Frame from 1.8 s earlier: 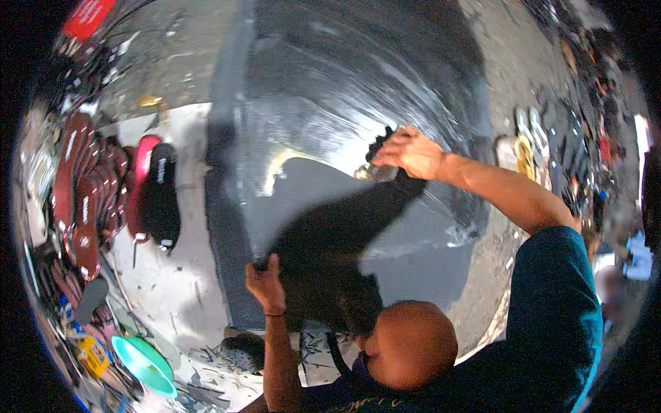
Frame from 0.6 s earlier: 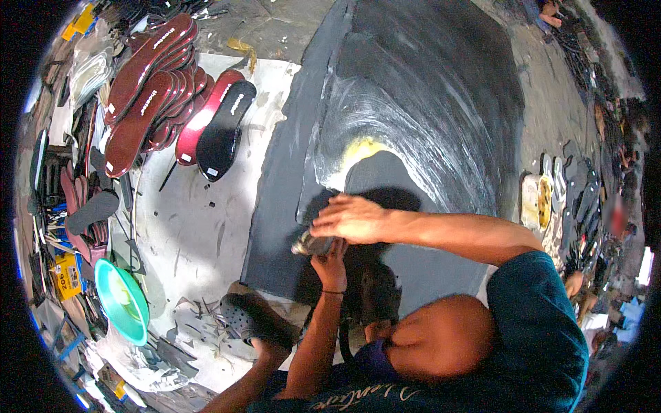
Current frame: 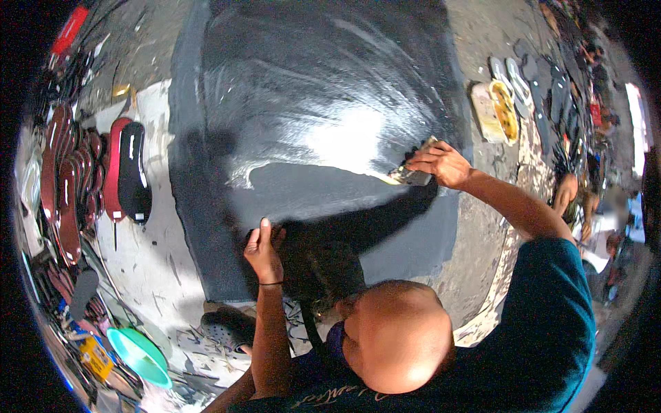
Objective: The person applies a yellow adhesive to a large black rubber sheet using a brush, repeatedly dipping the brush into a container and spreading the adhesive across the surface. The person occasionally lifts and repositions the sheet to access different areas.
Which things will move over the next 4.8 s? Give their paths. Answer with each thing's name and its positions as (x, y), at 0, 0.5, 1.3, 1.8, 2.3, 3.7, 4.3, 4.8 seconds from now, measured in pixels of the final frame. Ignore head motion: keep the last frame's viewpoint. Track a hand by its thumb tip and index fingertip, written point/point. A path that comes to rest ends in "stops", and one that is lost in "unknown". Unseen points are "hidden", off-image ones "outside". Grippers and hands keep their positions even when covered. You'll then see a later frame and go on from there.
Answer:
flat glue scraper: (413, 168) (451, 179) (248, 233) (239, 207) (369, 183) (292, 167) (214, 164) (353, 176)
left hand: (263, 222)/(272, 227) (255, 214)/(260, 215) (165, 253)/(180, 250) (168, 260)/(181, 256) (191, 239)/(199, 239) (207, 211)/(209, 206) (197, 223)/(199, 217) (213, 215)/(213, 212)
right hand: (428, 170)/(407, 165) (445, 187)/(451, 184) (257, 226)/(241, 228) (260, 208)/(247, 200) (388, 178)/(367, 181) (301, 193)/(305, 185) (240, 182)/(236, 173) (365, 205)/(366, 183)

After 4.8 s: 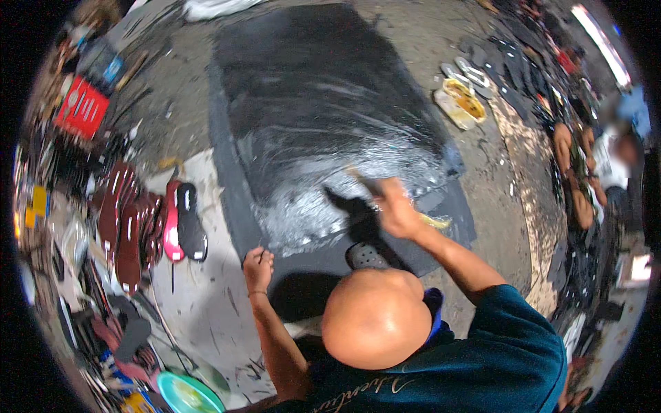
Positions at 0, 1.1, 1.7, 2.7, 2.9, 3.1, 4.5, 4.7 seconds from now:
flat glue scraper: (366, 183) (483, 234) hidden (477, 232) stops
large black rubber sheet: (322, 114) (322, 114) (319, 110) outside outside outside outside outside
right hand: (382, 204)/(377, 186) (471, 261)/(472, 246) (462, 170)/(463, 181) unknown

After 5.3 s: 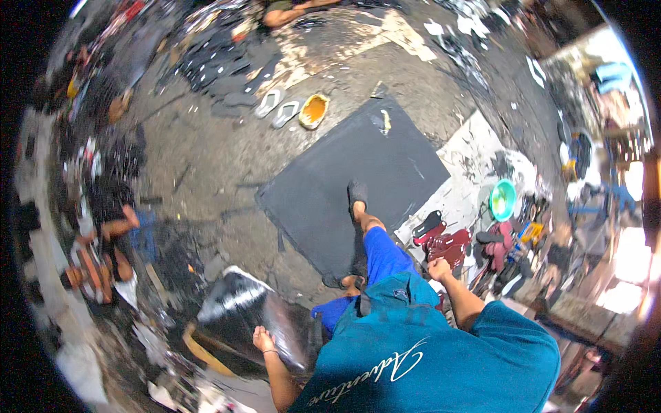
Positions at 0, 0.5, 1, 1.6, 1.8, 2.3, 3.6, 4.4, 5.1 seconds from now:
flat glue scraper: (379, 91) (379, 91) (382, 89) (406, 96) (425, 139) (410, 170) (392, 122) (385, 129) (376, 213)
cream plastic glue container: (314, 110) (314, 110) (304, 115) (315, 117) (342, 110) (387, 98) (383, 76) (311, 91) (327, 89)
left hand: (260, 327)/(258, 325) (279, 160)/(276, 164) (287, 108)/(287, 115) (302, 116)/(306, 115) (331, 111)/(335, 105) (379, 110)/(385, 89) (378, 77)/(381, 78) (307, 86)/(305, 88) (346, 127)/(352, 125)
right hand: (429, 263)/(432, 266) (416, 148)/(416, 155) (384, 88)/(390, 92) (414, 104)/(413, 96) (428, 148)/(431, 142) (411, 175)/(417, 181) (393, 135)/(396, 127) (383, 135)/(381, 134) (364, 221)/(372, 212)

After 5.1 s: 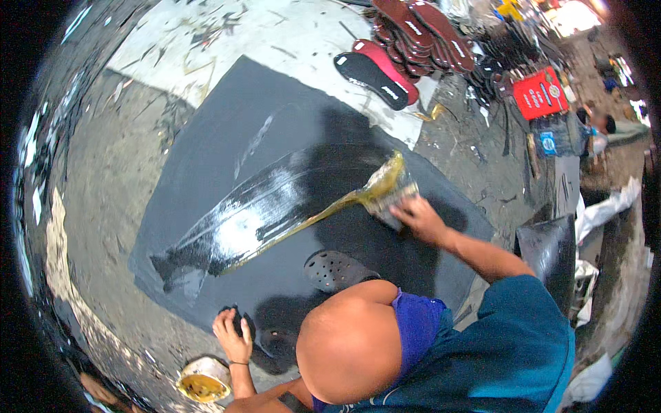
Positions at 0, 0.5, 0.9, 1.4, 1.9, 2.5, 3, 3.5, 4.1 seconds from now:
flat glue scraper: (393, 203) (391, 157) (345, 112) (269, 63) (220, 103) (195, 195) (337, 140) (397, 172) (229, 139)
left hand: (243, 322)/(232, 313) (244, 320)/(234, 315) (250, 322)/(239, 316) (255, 323)/(244, 317) (259, 320)/(247, 314) (258, 313)/(249, 309) (251, 321)/(241, 316) (249, 319)/(239, 313) (257, 317)/(246, 310)
right hand: (410, 218)/(391, 211) (392, 156)/(401, 157) (340, 114)/(350, 118) (265, 66)/(274, 66) (225, 104)/(223, 98) (206, 193)/(200, 207) (356, 139)/(334, 144) (396, 170)/(403, 161) (230, 148)/(232, 138)

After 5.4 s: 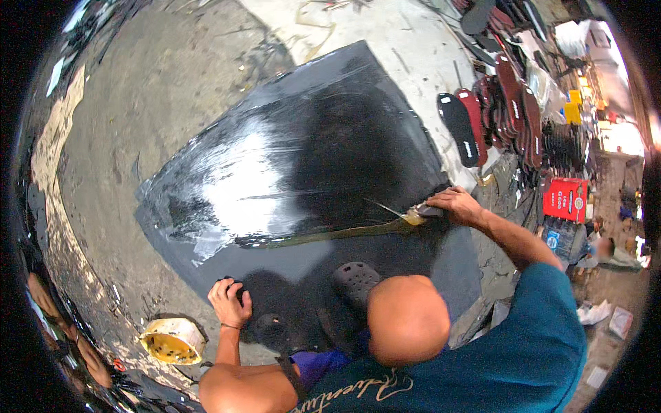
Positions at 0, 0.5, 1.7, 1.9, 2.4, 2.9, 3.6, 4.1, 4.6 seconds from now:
flat glue scraper: (429, 209) (446, 210) (184, 234) (241, 228) (436, 217) (451, 213) (233, 224) (257, 314) (387, 253)
left hand: (243, 292)/(237, 283) (240, 300)/(224, 290) (259, 309)/(250, 306) (259, 311)/(252, 308) (240, 314)/(228, 310) (265, 337)/(247, 328) (296, 341)/(288, 336) (313, 352)/(302, 348) (306, 355)/(292, 353)
right hand: (441, 206)/(425, 200) (449, 212)/(455, 205) (195, 216)/(182, 225) (257, 206)/(240, 220) (448, 217)/(431, 216) (453, 215)/(458, 206) (244, 236)/(244, 221) (265, 297)/(251, 309) (401, 251)/(383, 258)

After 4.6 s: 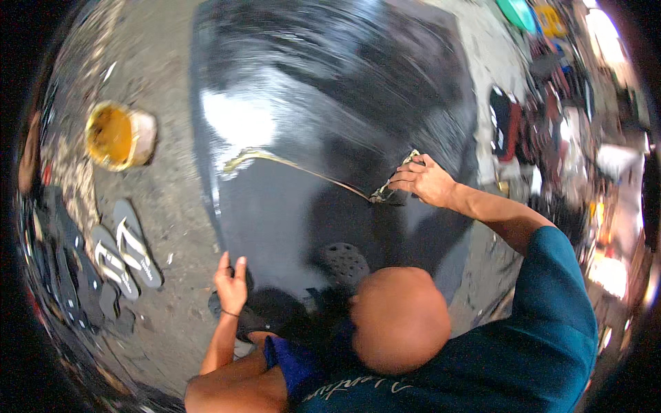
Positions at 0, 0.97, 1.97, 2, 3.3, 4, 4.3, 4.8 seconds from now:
flat glue scraper: (396, 182) (444, 305) (439, 298) (440, 284) (437, 276) (431, 313) (435, 273) (342, 167)
left hand: (241, 260)/(226, 252) (179, 215)/(177, 197) (185, 209)/(181, 182) (183, 211)/(178, 184) (209, 245)/(184, 198) (184, 233)/(174, 191) (212, 241)/(194, 193) (249, 267)/(229, 229)
right hand: (410, 187)/(390, 184) (438, 320)/(449, 306) (439, 293)/(436, 298) (440, 285)/(436, 291) (440, 285)/(435, 275) (429, 316)/(434, 314) (429, 275)/(433, 275) (336, 178)/(344, 165)

